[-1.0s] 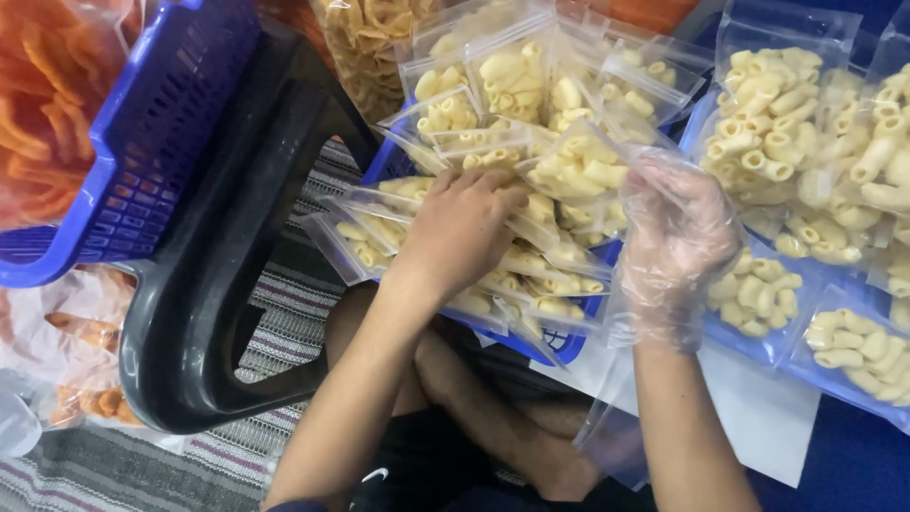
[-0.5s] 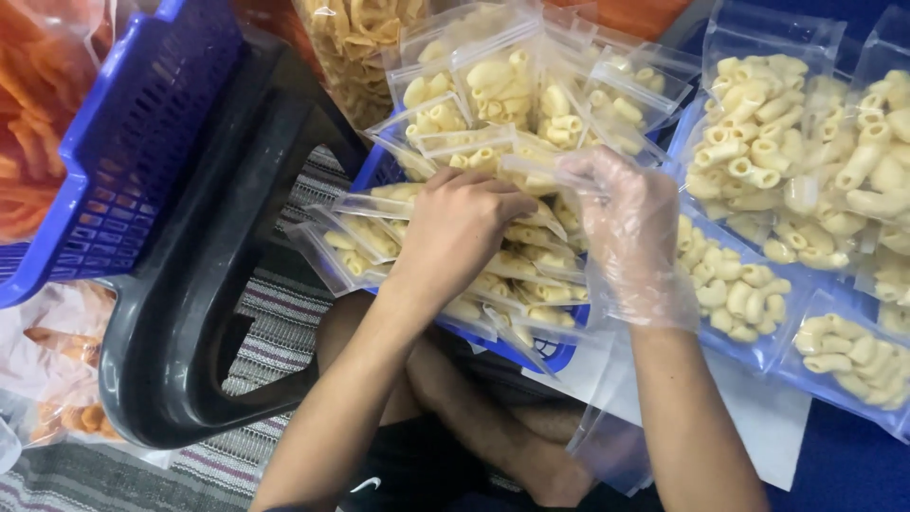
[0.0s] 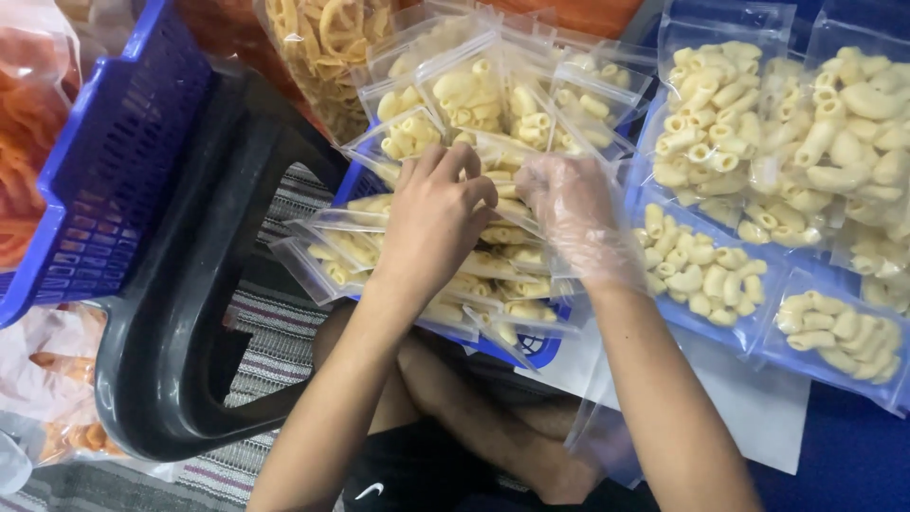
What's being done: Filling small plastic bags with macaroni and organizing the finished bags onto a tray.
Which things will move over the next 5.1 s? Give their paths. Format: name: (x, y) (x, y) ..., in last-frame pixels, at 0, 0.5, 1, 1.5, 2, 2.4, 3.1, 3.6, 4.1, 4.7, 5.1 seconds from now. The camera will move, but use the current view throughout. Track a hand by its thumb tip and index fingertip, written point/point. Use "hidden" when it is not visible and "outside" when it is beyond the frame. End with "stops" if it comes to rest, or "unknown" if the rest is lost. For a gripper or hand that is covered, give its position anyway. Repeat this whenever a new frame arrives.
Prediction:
small clear bag of macaroni: (505, 165) (506, 181) (511, 188) stops
left hand: (488, 214)/(485, 204) (491, 207)/(492, 207) (493, 205)/(484, 202) (484, 208)/(485, 205) (490, 212)/(484, 210) (494, 281)/(496, 255) (489, 252)/(500, 260) (478, 282)/(503, 267) (502, 331)/(493, 321) (525, 331)/(529, 336) (519, 330)/(529, 330)
right hand: (522, 179)/(517, 183) (522, 188)/(516, 181) (528, 259)/(550, 222) (538, 290)/(534, 274) (533, 297)/(539, 282) (547, 301)/(552, 284) (529, 283)/(536, 282) (539, 331)/(552, 313) (560, 303)/(552, 298) (551, 296)/(552, 298) (546, 310)/(543, 298)

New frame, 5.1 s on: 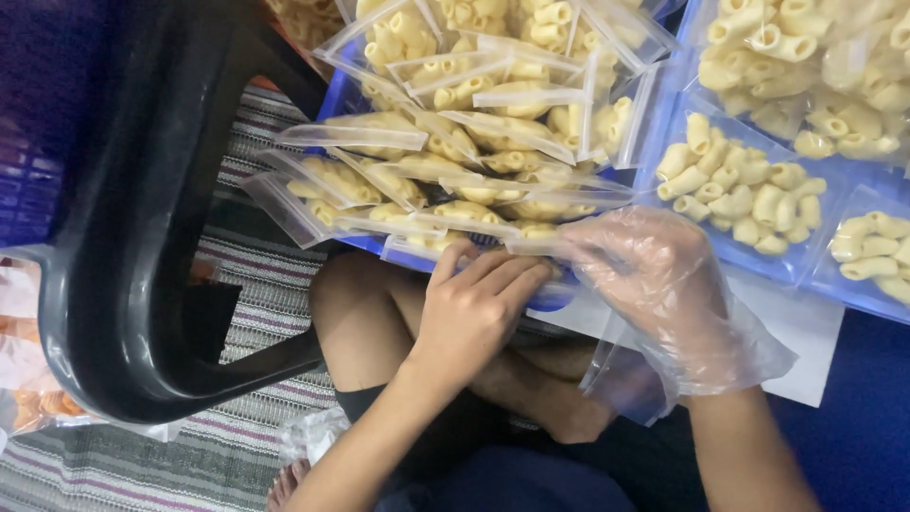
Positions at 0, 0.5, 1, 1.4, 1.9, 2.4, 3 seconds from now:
small clear bag of macaroni: (537, 238) (475, 250) (488, 254) (442, 251) (430, 248) stops
left hand: (533, 272)/(545, 272) (439, 269)/(453, 258) (453, 266)/(465, 255) (374, 242)/(387, 210) (387, 211)/(412, 214) (366, 243)/(341, 204) (387, 239)/(341, 173)
right hand: (564, 247)/(561, 234) (493, 224)/(479, 235) (504, 225)/(498, 219) (458, 242)/(462, 222) (447, 230)/(454, 244) (449, 231)/(452, 236) (443, 230)/(450, 243)

